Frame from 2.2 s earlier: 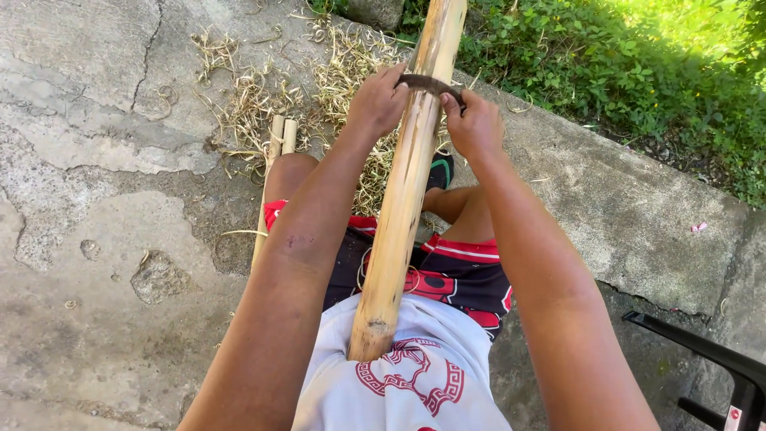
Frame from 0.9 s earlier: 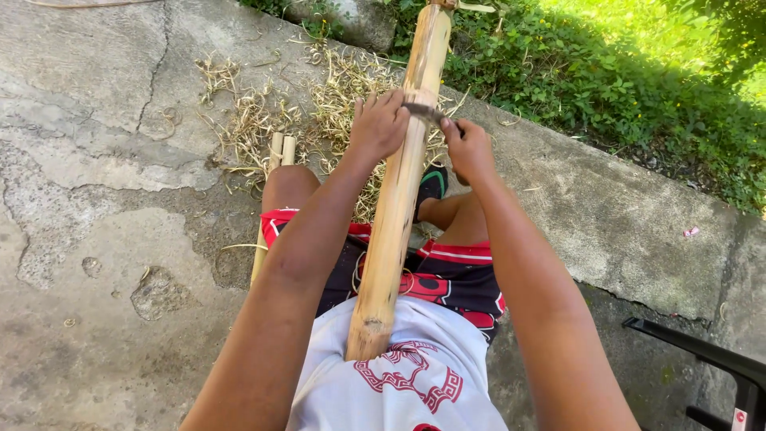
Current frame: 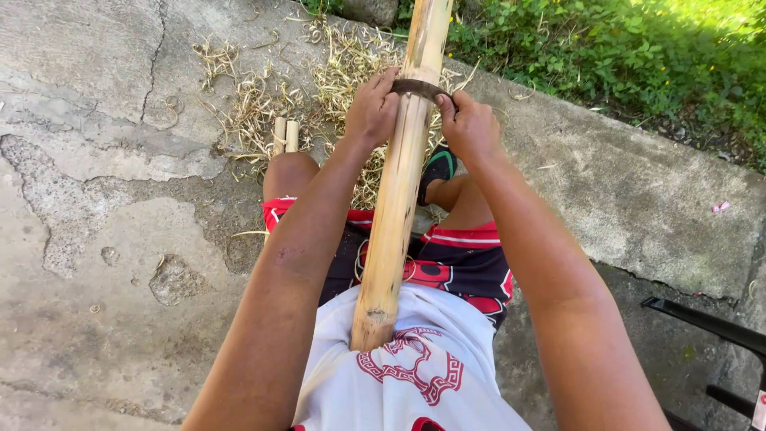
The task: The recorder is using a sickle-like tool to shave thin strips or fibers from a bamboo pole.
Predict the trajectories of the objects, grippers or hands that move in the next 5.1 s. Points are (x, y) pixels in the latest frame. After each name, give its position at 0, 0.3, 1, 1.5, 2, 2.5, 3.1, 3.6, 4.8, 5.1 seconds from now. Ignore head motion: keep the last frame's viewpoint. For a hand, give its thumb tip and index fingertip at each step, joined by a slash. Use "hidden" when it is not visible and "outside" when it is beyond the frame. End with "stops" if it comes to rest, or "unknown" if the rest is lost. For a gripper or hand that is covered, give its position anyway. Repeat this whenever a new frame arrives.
curved sickle with dark handle: (426, 90) (421, 121) (415, 172) (431, 74) (417, 114) (410, 213) (428, 107) (400, 240) (426, 67) (434, 51)
long thick bamboo pole: (402, 168) (402, 168) (402, 168) (402, 168) (402, 168) (402, 168) (402, 168) (402, 168) (409, 168) (410, 182)
left hand: (392, 92)/(393, 67) (388, 130)/(389, 98) (388, 182)/(373, 148) (399, 78)/(395, 58) (386, 126)/(383, 96) (385, 226)/(361, 192) (402, 105)/(393, 76) (378, 268)/(355, 224) (412, 318)/(417, 305) (426, 172)/(438, 145)
right hand: (440, 95)/(452, 110) (436, 127)/(448, 140) (433, 177)/(437, 187) (445, 76)/(459, 92) (430, 115)/(444, 127) (422, 215)/(429, 218) (438, 118)/(446, 138) (410, 241)/(412, 245) (446, 83)/(452, 97) (451, 60)/(459, 74)

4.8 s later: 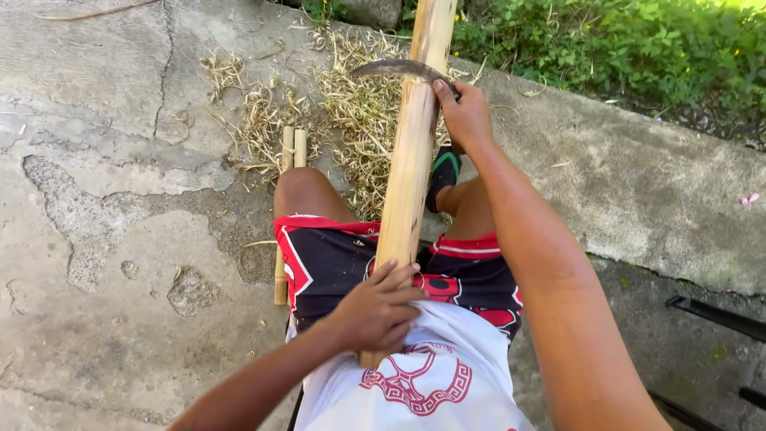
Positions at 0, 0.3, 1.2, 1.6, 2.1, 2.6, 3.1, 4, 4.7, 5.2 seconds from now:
curved sickle with dark handle: (416, 68) (424, 51) outside (431, 25) (426, 98) (425, 63) outside (428, 67) outside (436, 4)
left hand: (410, 326)/(415, 313) (420, 176)/(431, 148) outside (405, 36)/(401, 15) (404, 115)/(391, 91) (398, 60)/(391, 69) outside (400, 62)/(390, 70) outside outside
right hand: (438, 83)/(445, 98) (441, 59)/(451, 73) outside/(458, 1) (440, 30)/(455, 50) (432, 103)/(445, 117) (434, 68)/(446, 80) outside/(458, 3) (435, 72)/(448, 88) outside/(461, 13) (444, 8)/(457, 28)

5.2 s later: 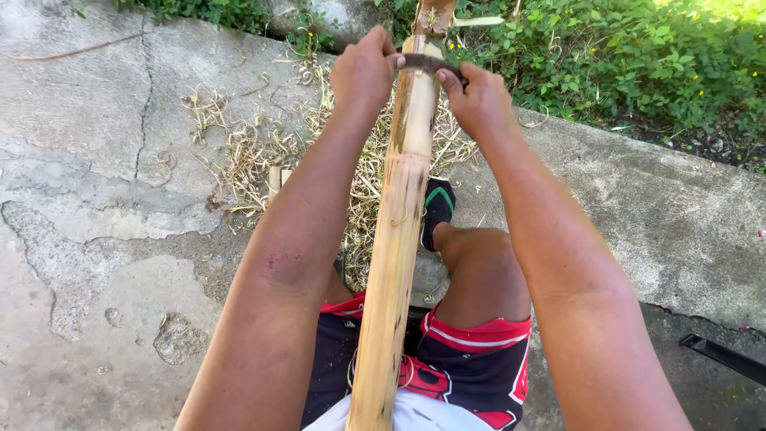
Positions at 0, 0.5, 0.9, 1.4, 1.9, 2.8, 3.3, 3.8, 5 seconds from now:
curved sickle with dark handle: (431, 63) (406, 162) (378, 233) (379, 61) (379, 50) (373, 136) (371, 149) (367, 223) (475, 271)
long thick bamboo pole: (397, 224) (397, 224) (397, 224) (397, 224) (397, 224) (397, 224) (397, 224) (397, 224) (390, 206)
left hand: (402, 53)/(387, 56) (375, 158)/(361, 162) (348, 244)/(338, 242) (350, 61)/(347, 66) (357, 51)/(352, 50) (351, 136)/(345, 137) (352, 148)/(346, 148) (337, 221)/(334, 219) (379, 259)/(382, 250)
right hand: (440, 70)/(455, 86) (412, 172)/(429, 180) (385, 240)/(399, 240) (390, 68)/(412, 78) (384, 57)/(407, 65) (380, 145)/(403, 156) (379, 161)/(402, 171) (374, 233)/(398, 238) (489, 289)/(464, 308)

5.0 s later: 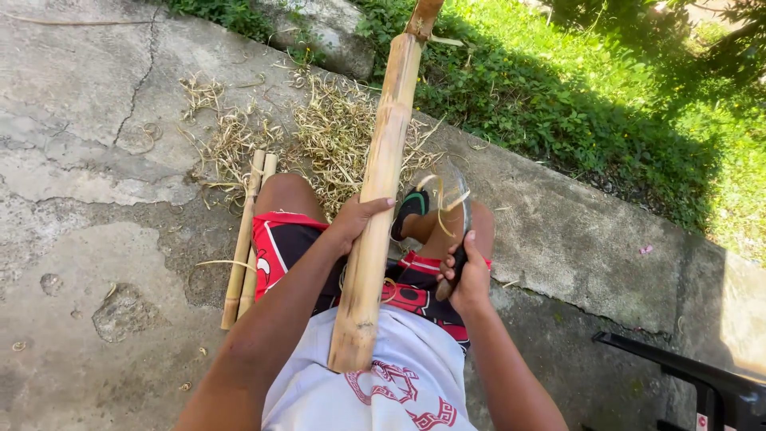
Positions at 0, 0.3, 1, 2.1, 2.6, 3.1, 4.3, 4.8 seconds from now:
curved sickle with dark handle: (464, 218) (427, 177) (430, 61) (414, 112) (410, 109) (413, 39) (402, 126) (377, 232)
left hand: (390, 201)/(388, 204) (398, 211)/(392, 209) (410, 42)/(405, 20) (390, 110)/(386, 99) (385, 99)/(383, 103) (392, 30)/(383, 32) (379, 115)/(368, 118) (345, 220)/(334, 223)
right hand: (475, 232)/(454, 250) (447, 194)/(439, 210) (440, 69)/(442, 85) (424, 123)/(429, 141) (421, 115)/(428, 131) (425, 46)/(432, 61) (413, 132)/(417, 136) (387, 232)/(398, 244)

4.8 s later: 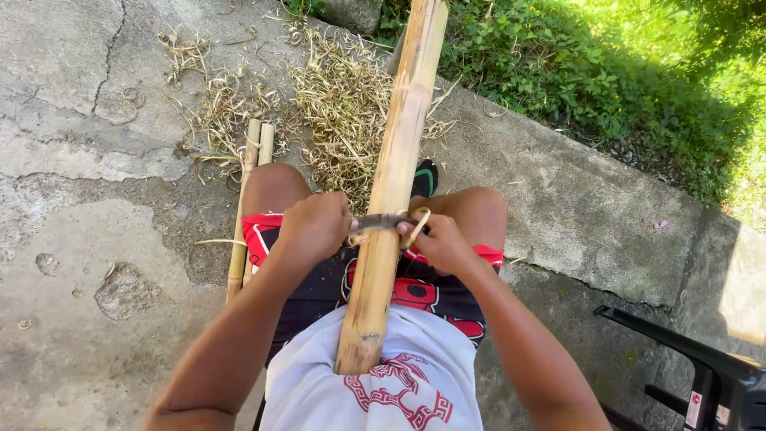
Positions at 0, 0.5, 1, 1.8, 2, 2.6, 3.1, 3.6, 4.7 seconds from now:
curved sickle with dark handle: (389, 221) (419, 90) (421, 1) (410, 43) (409, 59) (402, 111) (380, 231) (496, 203) (435, 120)
long thick bamboo pole: (394, 182) (394, 182) (394, 182) (394, 182) (394, 182) (394, 182) (394, 182) (394, 182) (374, 187)
left hand: (356, 210)/(344, 211) (394, 79)/(382, 77) outside (383, 40)/(372, 42) (384, 56)/(375, 57) (375, 111)/(363, 112) (344, 230)/(332, 232) (375, 177)/(364, 171) (407, 163)/(369, 119)
right hand: (400, 222)/(411, 233) (432, 100)/(438, 118) (436, 8)/(444, 27) (421, 50)/(433, 64) (422, 65)/(432, 78) (411, 119)/(426, 133) (390, 233)/(407, 243) (501, 223)/(480, 240) (454, 147)/(445, 165)

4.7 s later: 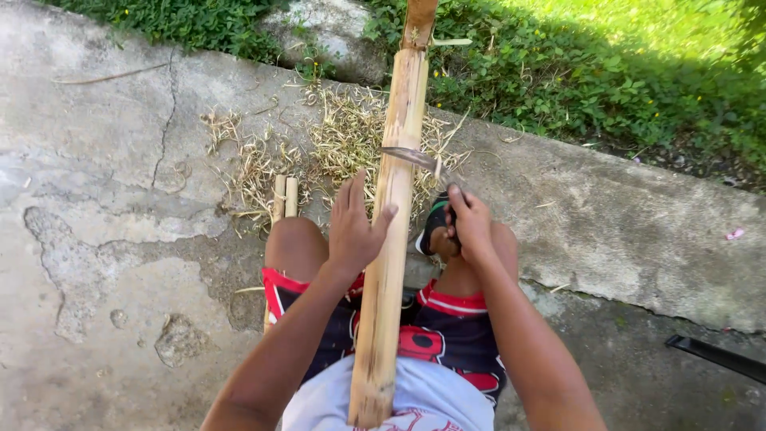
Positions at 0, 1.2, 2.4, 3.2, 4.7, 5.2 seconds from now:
curved sickle with dark handle: (431, 165) (422, 53) (430, 38) (424, 91) (414, 155) (423, 91)
long thick bamboo pole: (389, 231) (381, 215) stops
left hand: (399, 213)/(361, 177) (395, 42)/(388, 43) (400, 30)/(395, 30) (398, 78)/(389, 83) (390, 142)/(375, 142) (392, 79)/(386, 84)
right hand: (452, 188)/(448, 206) (430, 59)/(440, 82) (440, 49)/(442, 65) (433, 98)/(443, 115) (423, 161)/(422, 175) (432, 99)/(435, 112)

